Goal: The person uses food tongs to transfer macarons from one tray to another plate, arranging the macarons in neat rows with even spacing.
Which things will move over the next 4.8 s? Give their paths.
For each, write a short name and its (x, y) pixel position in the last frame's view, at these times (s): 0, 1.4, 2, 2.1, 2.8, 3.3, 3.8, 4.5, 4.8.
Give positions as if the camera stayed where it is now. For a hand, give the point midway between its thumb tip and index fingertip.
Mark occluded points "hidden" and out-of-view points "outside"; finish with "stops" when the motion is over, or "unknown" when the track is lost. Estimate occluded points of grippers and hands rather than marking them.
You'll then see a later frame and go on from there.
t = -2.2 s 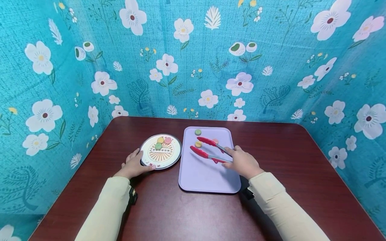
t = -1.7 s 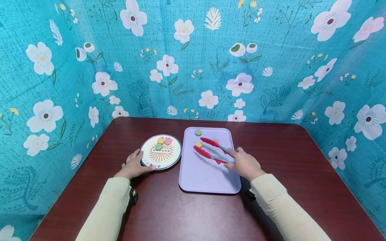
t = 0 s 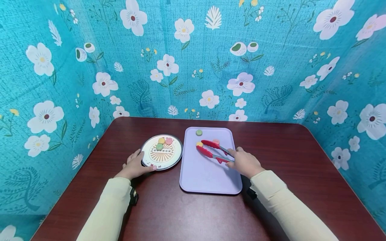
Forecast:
red-tipped metal tongs: (219, 153) (219, 154) (219, 153) (219, 152) (215, 153) (212, 154) (208, 153) (203, 152) (201, 151)
yellow macaron: (200, 144) (199, 144) (199, 143) (199, 142) (194, 142) (191, 142) (186, 141) (181, 140) (179, 140)
right hand: (231, 159) (230, 160) (231, 160) (231, 159) (227, 160) (224, 160) (219, 160) (214, 157) (212, 157)

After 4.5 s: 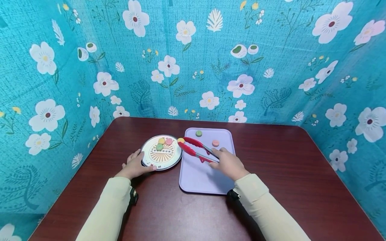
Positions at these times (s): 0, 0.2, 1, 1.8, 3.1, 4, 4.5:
red-tipped metal tongs: (203, 152) (201, 152) (198, 152) (193, 151) (189, 153) stops
yellow macaron: (181, 141) (179, 140) (176, 142) (172, 142) (169, 145) stops
right hand: (214, 157) (212, 157) (207, 157) (203, 156) (198, 157) stops

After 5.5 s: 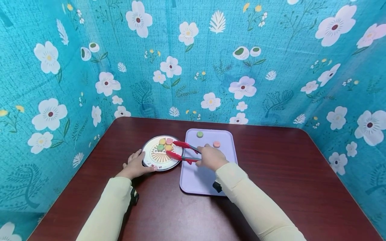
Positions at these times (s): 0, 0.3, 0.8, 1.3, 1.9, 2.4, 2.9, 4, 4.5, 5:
red-tipped metal tongs: (189, 154) (191, 154) (194, 153) (198, 154) (205, 153) (213, 156) (219, 157) (227, 157) (230, 157) (231, 157)
right hand: (200, 158) (202, 159) (205, 158) (210, 158) (217, 158) (226, 162) (232, 164) (239, 164) (242, 164) (244, 164)

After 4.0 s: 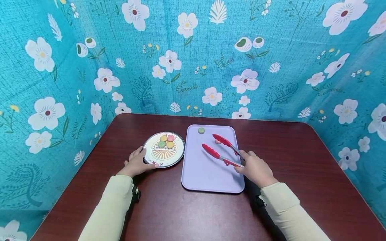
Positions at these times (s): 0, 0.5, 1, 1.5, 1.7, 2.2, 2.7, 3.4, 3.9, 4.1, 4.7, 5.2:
red-tipped metal tongs: (229, 154) (232, 154) stops

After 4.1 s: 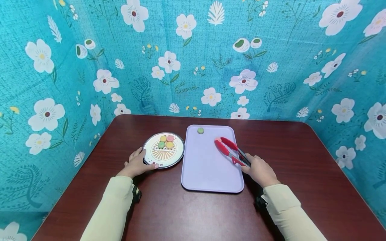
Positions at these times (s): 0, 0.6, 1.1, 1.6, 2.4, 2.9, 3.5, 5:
red-tipped metal tongs: (235, 154) (236, 154) (233, 154) (232, 153) (226, 148) (221, 146) (215, 145) (201, 147)
pink macaron: (218, 140) (219, 139) (216, 139) (215, 138) (207, 134) (201, 131) (195, 132) (180, 135)
right hand: (247, 162) (247, 161) (245, 162) (245, 161) (240, 155) (234, 153) (227, 152) (212, 153)

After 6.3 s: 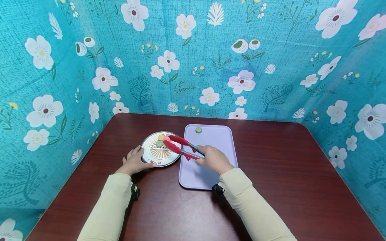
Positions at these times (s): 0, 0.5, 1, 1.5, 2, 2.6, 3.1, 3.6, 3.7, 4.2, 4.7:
red-tipped metal tongs: (189, 150) (186, 153) (184, 155) (181, 156) (180, 156) (180, 157) (178, 157) (177, 158) (178, 157) (182, 159) (186, 159)
pink macaron: (167, 139) (165, 142) (163, 144) (160, 146) (158, 148) stops
right hand: (198, 156) (196, 157) (194, 158) (191, 161) (189, 160) (189, 162) (187, 163) (188, 164) (188, 164) (193, 162) (198, 163)

